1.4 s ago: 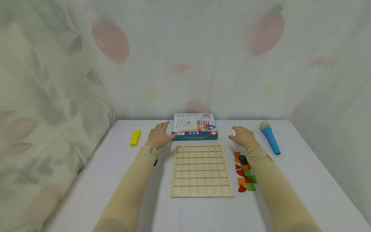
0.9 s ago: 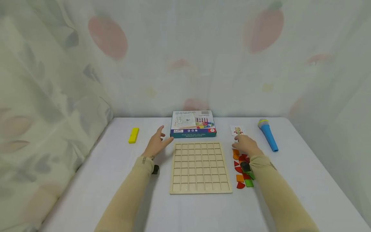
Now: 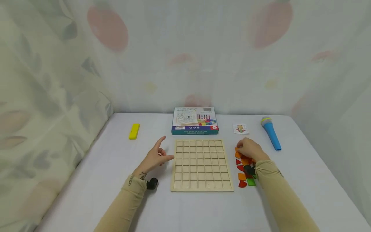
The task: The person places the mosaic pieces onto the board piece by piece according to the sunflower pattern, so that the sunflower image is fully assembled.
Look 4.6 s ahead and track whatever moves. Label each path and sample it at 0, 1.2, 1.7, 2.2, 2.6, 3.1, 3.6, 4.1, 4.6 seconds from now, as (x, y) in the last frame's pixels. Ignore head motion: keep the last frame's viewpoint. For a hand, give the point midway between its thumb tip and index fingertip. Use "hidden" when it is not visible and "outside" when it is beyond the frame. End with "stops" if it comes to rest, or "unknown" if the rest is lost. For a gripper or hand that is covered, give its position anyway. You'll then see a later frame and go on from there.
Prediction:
orange square tile: (238, 150) (202, 147) stops
red triangle tile: hidden (247, 154) (247, 154) (247, 154) (247, 154) (247, 154) (245, 151) (200, 144) (193, 150)
left hand: (165, 147) (170, 164) stops
right hand: (234, 150) (199, 145) (197, 148) (198, 149) (219, 140) (244, 155) (241, 153) (197, 145) (188, 150)

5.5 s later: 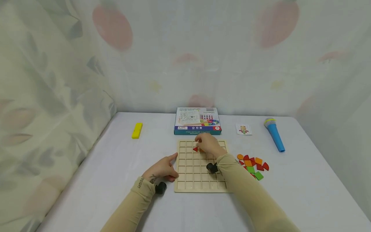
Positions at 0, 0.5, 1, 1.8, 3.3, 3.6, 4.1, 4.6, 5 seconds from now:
red triangle tile: (241, 163) (241, 163) (241, 163) (232, 157) (208, 149) stops
orange round tile: (240, 156) (240, 156) (240, 156) (240, 156) (240, 156) (240, 156) (240, 155) (219, 150) (203, 154)
right hand: (192, 143) (234, 153) (235, 164) (228, 157) (217, 141) (237, 145) (236, 157) (215, 150) (199, 154)

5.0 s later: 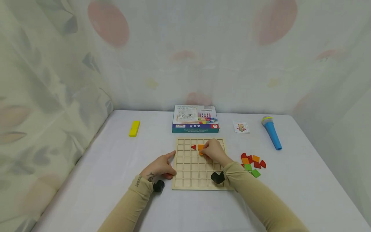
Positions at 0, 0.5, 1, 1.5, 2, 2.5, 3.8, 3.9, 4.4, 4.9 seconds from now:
orange square tile: (256, 159) (256, 159) (256, 159) (256, 158) (257, 158) (244, 146) (194, 153) stops
right hand: (198, 153) (196, 154) (204, 148) (248, 154) (253, 161) (239, 143) (190, 153) (190, 153) (193, 151) (234, 149)

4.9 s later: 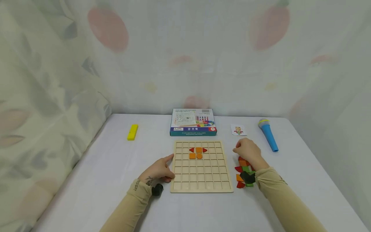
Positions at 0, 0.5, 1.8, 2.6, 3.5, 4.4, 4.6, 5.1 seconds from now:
orange square tile: (243, 163) (243, 163) (212, 155) (206, 156) stops
right hand: (232, 151) (240, 165) (208, 153) (202, 155) (203, 156) (228, 166) (235, 179) (237, 181)

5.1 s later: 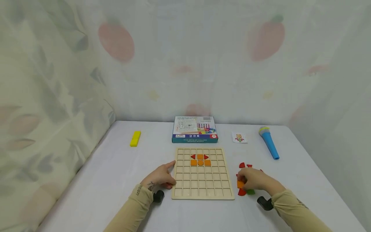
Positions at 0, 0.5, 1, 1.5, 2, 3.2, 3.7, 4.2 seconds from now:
orange square tile: (241, 184) (233, 176) (205, 168) (201, 169) stops
right hand: (237, 188) (231, 178) (202, 169) (197, 169) (197, 168) (250, 169) (247, 163) (246, 167)

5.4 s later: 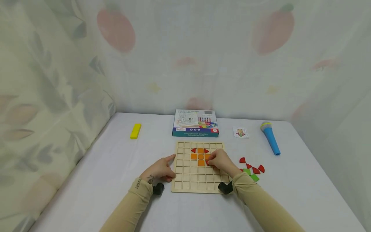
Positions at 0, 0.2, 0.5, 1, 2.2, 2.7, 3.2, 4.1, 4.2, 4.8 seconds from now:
red triangle tile: (249, 166) (249, 166) (249, 166) hidden (247, 167) (210, 148) (193, 159) stops
right hand: (204, 164) (204, 164) (204, 164) (221, 152) (243, 167) (206, 149) (188, 161) (187, 164) stops

